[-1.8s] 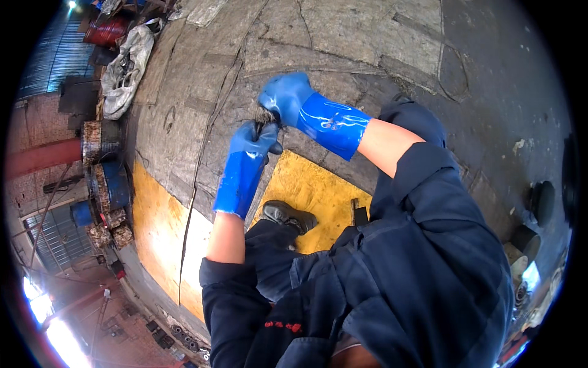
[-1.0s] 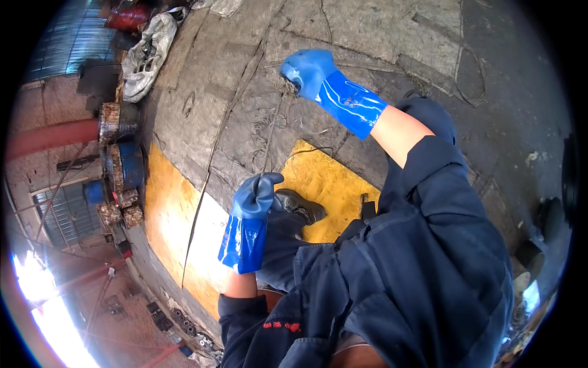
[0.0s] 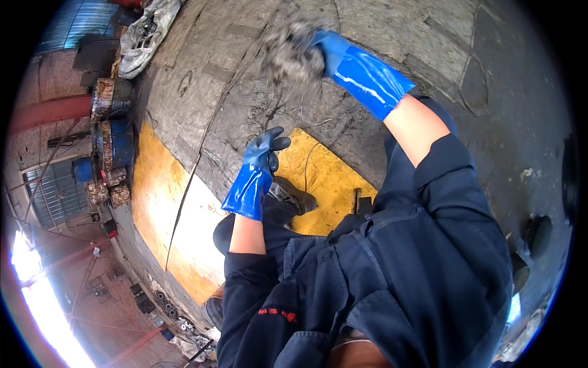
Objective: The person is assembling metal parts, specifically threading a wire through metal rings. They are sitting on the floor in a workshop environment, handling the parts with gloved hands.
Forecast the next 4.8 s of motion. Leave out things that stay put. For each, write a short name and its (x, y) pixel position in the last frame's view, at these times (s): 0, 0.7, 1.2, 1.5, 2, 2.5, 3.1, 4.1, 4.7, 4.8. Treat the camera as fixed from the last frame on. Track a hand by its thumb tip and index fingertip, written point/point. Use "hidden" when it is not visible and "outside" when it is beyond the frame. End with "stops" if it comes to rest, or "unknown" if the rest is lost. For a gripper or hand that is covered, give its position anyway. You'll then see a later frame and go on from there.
grey wad of cotton waste: (294, 55) (284, 99) (291, 99) (310, 66) (277, 124) (290, 101) (309, 44) (291, 98) (311, 61) (318, 60)
long thin wire with looped ends: (271, 118) (286, 129) (279, 116) (292, 108) (292, 138) (265, 115) (245, 126) (277, 108) (276, 105) (284, 102)
left hand: (270, 134)/(278, 130) (292, 139)/(297, 136) (290, 125)/(296, 128) (292, 133)/(298, 134) (266, 146)/(271, 139) (248, 138)/(257, 121) (234, 139)/(245, 141) (280, 126)/(292, 135) (263, 128)/(260, 123) (257, 117)/(248, 109)
right hand: (299, 37)/(292, 35) (270, 90)/(266, 93) (279, 95)/(278, 92) (298, 50)/(301, 52) (297, 132)/(274, 115) (310, 98)/(297, 93) (326, 45)/(324, 33) (274, 90)/(271, 83) (300, 43)/(301, 40) (300, 45)/(298, 42)

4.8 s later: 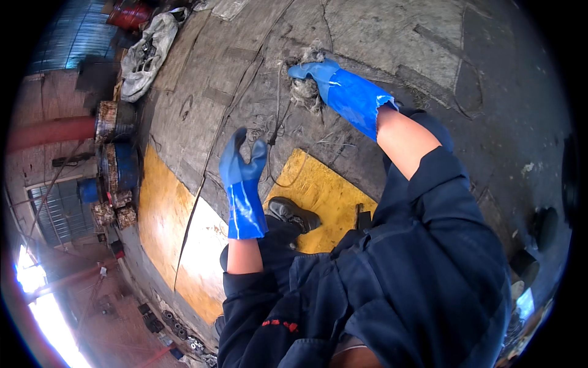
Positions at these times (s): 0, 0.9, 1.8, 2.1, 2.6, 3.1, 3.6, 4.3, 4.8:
grey wad of cotton waste: (306, 85) (322, 80) (283, 103) (305, 97) (304, 87) (335, 94) (222, 110) (240, 260) (240, 260)
long thin wire with looped ends: (277, 129) (254, 151) (272, 137) (281, 117) (258, 125) (202, 143) (263, 123) (261, 133) (281, 134)
left hand: (252, 145)/(243, 138) (244, 138)/(245, 136) (275, 148)/(273, 145) (274, 138)/(275, 137) (261, 140)/(268, 139) (215, 150)/(222, 141) (279, 135)/(281, 131) (262, 141)/(260, 136) (281, 161)/(279, 150)
right hand: (287, 72)/(286, 68) (307, 68)/(311, 72) (295, 112)/(292, 100) (289, 97)/(289, 98) (295, 72)/(291, 76) (312, 85)/(310, 90) (197, 114)/(203, 108) (173, 243)/(166, 221) (285, 144)/(290, 116)

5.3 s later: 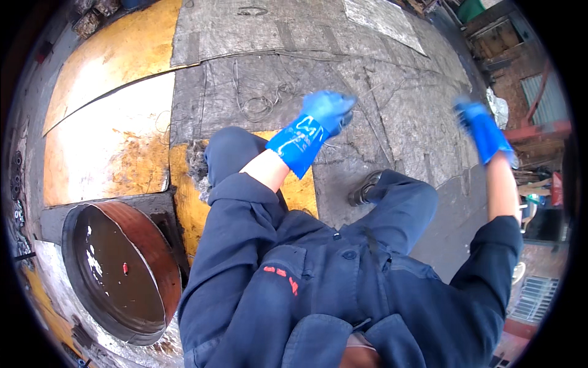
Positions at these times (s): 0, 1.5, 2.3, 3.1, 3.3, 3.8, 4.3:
long thin wire with looped ends: (367, 93) (351, 177) (487, 246) (494, 303) (475, 306) (464, 302) (494, 303)
left hand: (348, 113)/(355, 102) (212, 103)/(205, 104) (504, 66)/(490, 67) (538, 208)/(529, 209) (519, 222)/(512, 221) (503, 243)/(497, 243) (542, 206)/(536, 203)
right hand: (465, 106)/(464, 116) (385, 128)/(369, 127) (498, 246)/(489, 231) outside/(435, 363) outside/(433, 357) (470, 344)/(460, 340) (476, 345)/(472, 338)

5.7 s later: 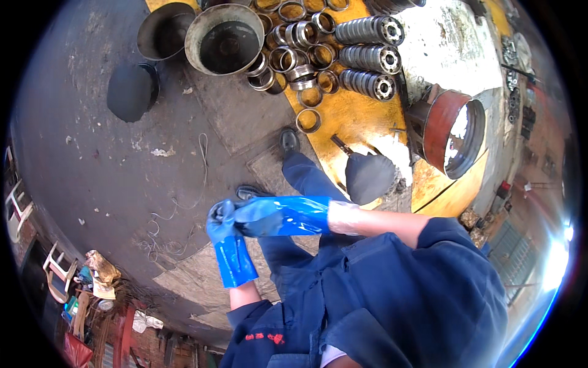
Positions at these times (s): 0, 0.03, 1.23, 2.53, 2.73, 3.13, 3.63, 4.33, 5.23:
long thin wire with looped ends: (202, 170) (202, 170) (202, 170) (202, 170) (202, 170) (202, 170) (183, 182) (209, 153) (218, 136)
left hand: (229, 202)/(224, 202) (223, 206)/(220, 206) (176, 222)/(182, 222) (189, 107)/(190, 103) (189, 116)/(190, 112) (199, 135)/(197, 132) (208, 155)/(195, 152) (209, 146)/(210, 142) (202, 128)/(206, 121)
right hand: (285, 214)/(279, 217) (303, 218)/(297, 214) (312, 272)/(311, 268) (233, 104)/(229, 104) (201, 123)/(193, 124) (209, 130)/(210, 122) (204, 140)/(204, 135) (267, 96)/(272, 91) (259, 84)/(252, 66)

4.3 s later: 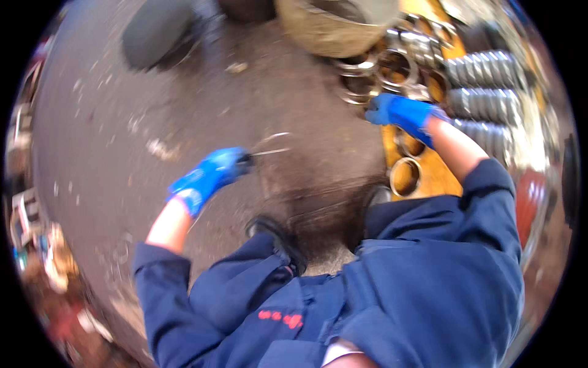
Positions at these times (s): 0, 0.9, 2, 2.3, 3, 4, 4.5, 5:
long thin wire with looped ends: (262, 147) (272, 124) (260, 136) (304, 115) (295, 112) (327, 124) (312, 133) (277, 113)
steel bearing ring: (356, 63) (349, 67) (273, 134) (282, 133) (261, 125) (291, 148) (180, 190) hidden
steel bearing ring: (356, 87) (356, 87) (286, 119) (293, 115) (280, 118) (296, 134) (193, 188) hidden
left hand: (242, 163)/(245, 157) (243, 125)/(254, 118) (280, 129)/(284, 127) (284, 118)/(289, 116) (279, 138)/(275, 125) (294, 142)/(294, 145) (171, 177)/(173, 175) (90, 123)/(81, 114)
right hand: (368, 117)/(372, 116) (358, 98)/(354, 68) (292, 107)/(295, 98) (304, 108)/(306, 112) (294, 114)/(292, 129) (352, 101)/(351, 113) (452, 86)/(448, 93) (344, 97)/(349, 108)

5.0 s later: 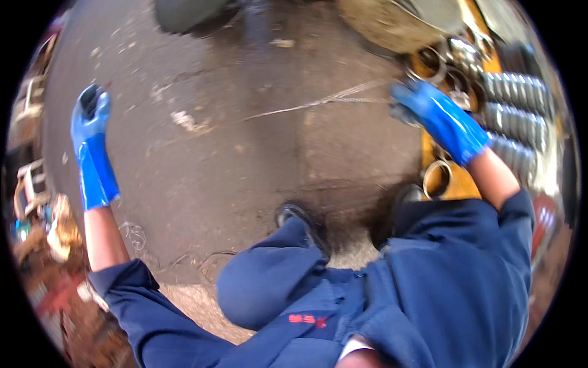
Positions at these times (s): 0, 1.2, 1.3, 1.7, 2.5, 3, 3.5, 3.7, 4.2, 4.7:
long thin wire with looped ends: (331, 99) (321, 119) (328, 121) (327, 120) (352, 121) (358, 121) (348, 145) (353, 137) (333, 104) (306, 96)
steel bearing ring: (425, 66) (422, 78) (423, 79) (410, 115) (318, 135) (334, 128) (321, 128) (320, 127) (225, 133) hidden
steel bearing ring: (409, 110) (409, 110) (409, 110) (409, 110) (341, 118) (355, 120) (339, 132) (340, 130) (237, 133) hidden
left hand: (107, 99)/(97, 91) (321, 133)/(318, 136) (325, 131)/(321, 134) (324, 133)/(321, 137) (342, 134)/(341, 132) (338, 144)/(339, 130) (335, 136)/(331, 140) (341, 139)/(333, 146) (207, 116)/(209, 113) (109, 113)/(94, 107)
right hand: (398, 91)/(398, 103) (418, 101)/(416, 92) (418, 101)/(416, 93) (400, 139)/(402, 132) (366, 111)/(362, 98) (353, 127)/(347, 128) (361, 149)/(360, 150) (376, 151)/(376, 149) (443, 105)/(440, 97) (371, 104)/(367, 103)

